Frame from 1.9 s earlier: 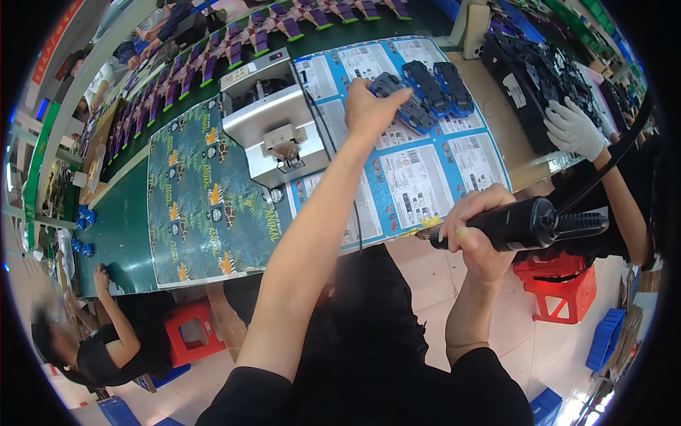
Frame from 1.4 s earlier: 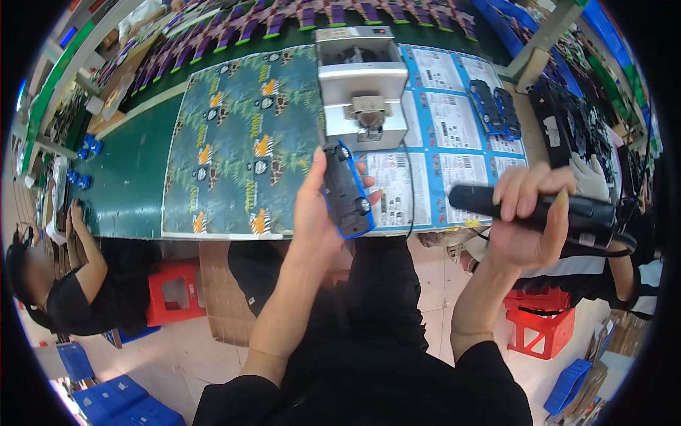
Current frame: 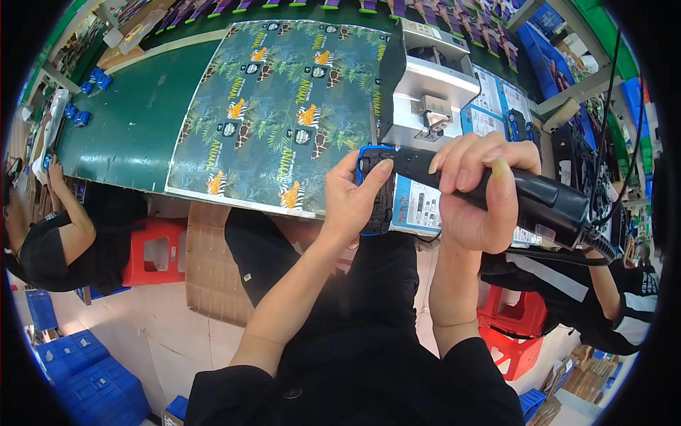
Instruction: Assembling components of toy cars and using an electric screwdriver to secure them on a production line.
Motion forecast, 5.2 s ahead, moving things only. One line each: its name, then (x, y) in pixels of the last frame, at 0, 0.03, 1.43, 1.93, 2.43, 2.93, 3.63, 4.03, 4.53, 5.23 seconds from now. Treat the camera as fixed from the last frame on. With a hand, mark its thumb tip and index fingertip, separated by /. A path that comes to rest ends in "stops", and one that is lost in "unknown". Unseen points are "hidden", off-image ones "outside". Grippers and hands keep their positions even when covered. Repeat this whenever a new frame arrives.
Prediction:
blue toy car with black underside: (377, 190) (377, 190) (345, 145) (347, 149) (345, 149) (360, 153) (364, 162) (366, 162) (357, 148) (318, 103)
black electric screwdriver: (495, 190) (494, 189) (512, 104) (502, 179) (457, 165) (443, 136) (513, 174) (489, 167) (491, 176) (483, 177)
left hand: (389, 165)/(388, 160) (389, 166)/(388, 160) (353, 149)/(336, 120) (364, 151)/(343, 121) (360, 148)/(346, 125) (346, 135)/(354, 125) (308, 120)/(352, 123) (355, 163)/(352, 125) (353, 147)/(341, 110) (337, 125)/(323, 90)
right hand: (497, 177)/(499, 160) (494, 177)/(497, 160) (491, 69)/(491, 79) (505, 162)/(485, 161) (411, 156)/(421, 157) (381, 146)/(394, 147) (487, 153)/(485, 154) (453, 146)/(456, 151) (465, 156)/(469, 157) (472, 157)/(473, 155)

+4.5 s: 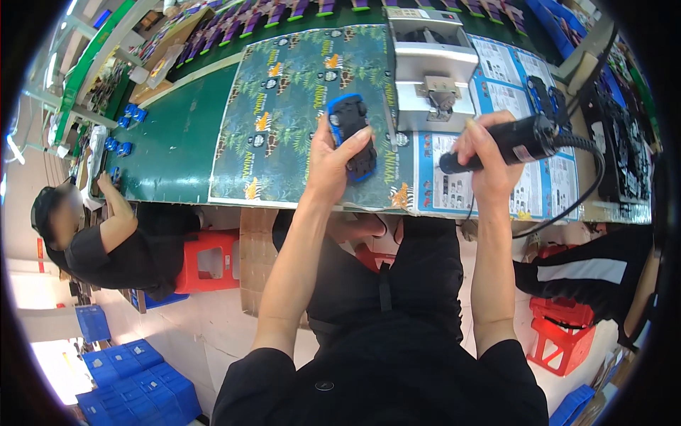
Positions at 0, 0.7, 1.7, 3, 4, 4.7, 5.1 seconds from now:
blue toy car with black underside: (353, 137) (326, 105) (134, 166) (128, 147) stops
black electric screwdriver: (502, 145) (496, 148) (480, 151) (495, 161) (498, 159) (521, 138) (526, 123)
left hand: (368, 139)/(354, 107) (353, 122)/(335, 92) (208, 144)/(181, 136) (189, 152)/(169, 151) unknown
right hand: (470, 128)/(477, 130) (480, 129)/(482, 127) (488, 145)/(493, 147) (477, 145)/(485, 144) (481, 142)/(489, 140) (517, 119)/(504, 114) (487, 146)/(487, 131)

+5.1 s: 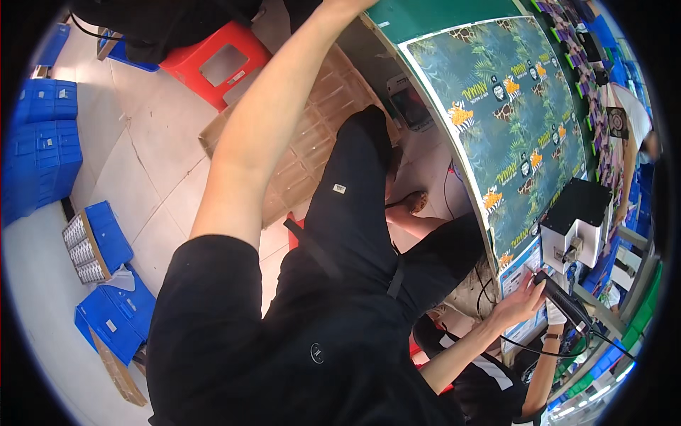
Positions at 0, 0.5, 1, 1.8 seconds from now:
left hand: outside (391, 78)/(389, 69) (502, 163)/(505, 156) (385, 105)/(388, 89)
right hand: (546, 286)/(550, 277) (552, 283)/(555, 274) (533, 293)/(537, 297) (524, 303)/(541, 311)

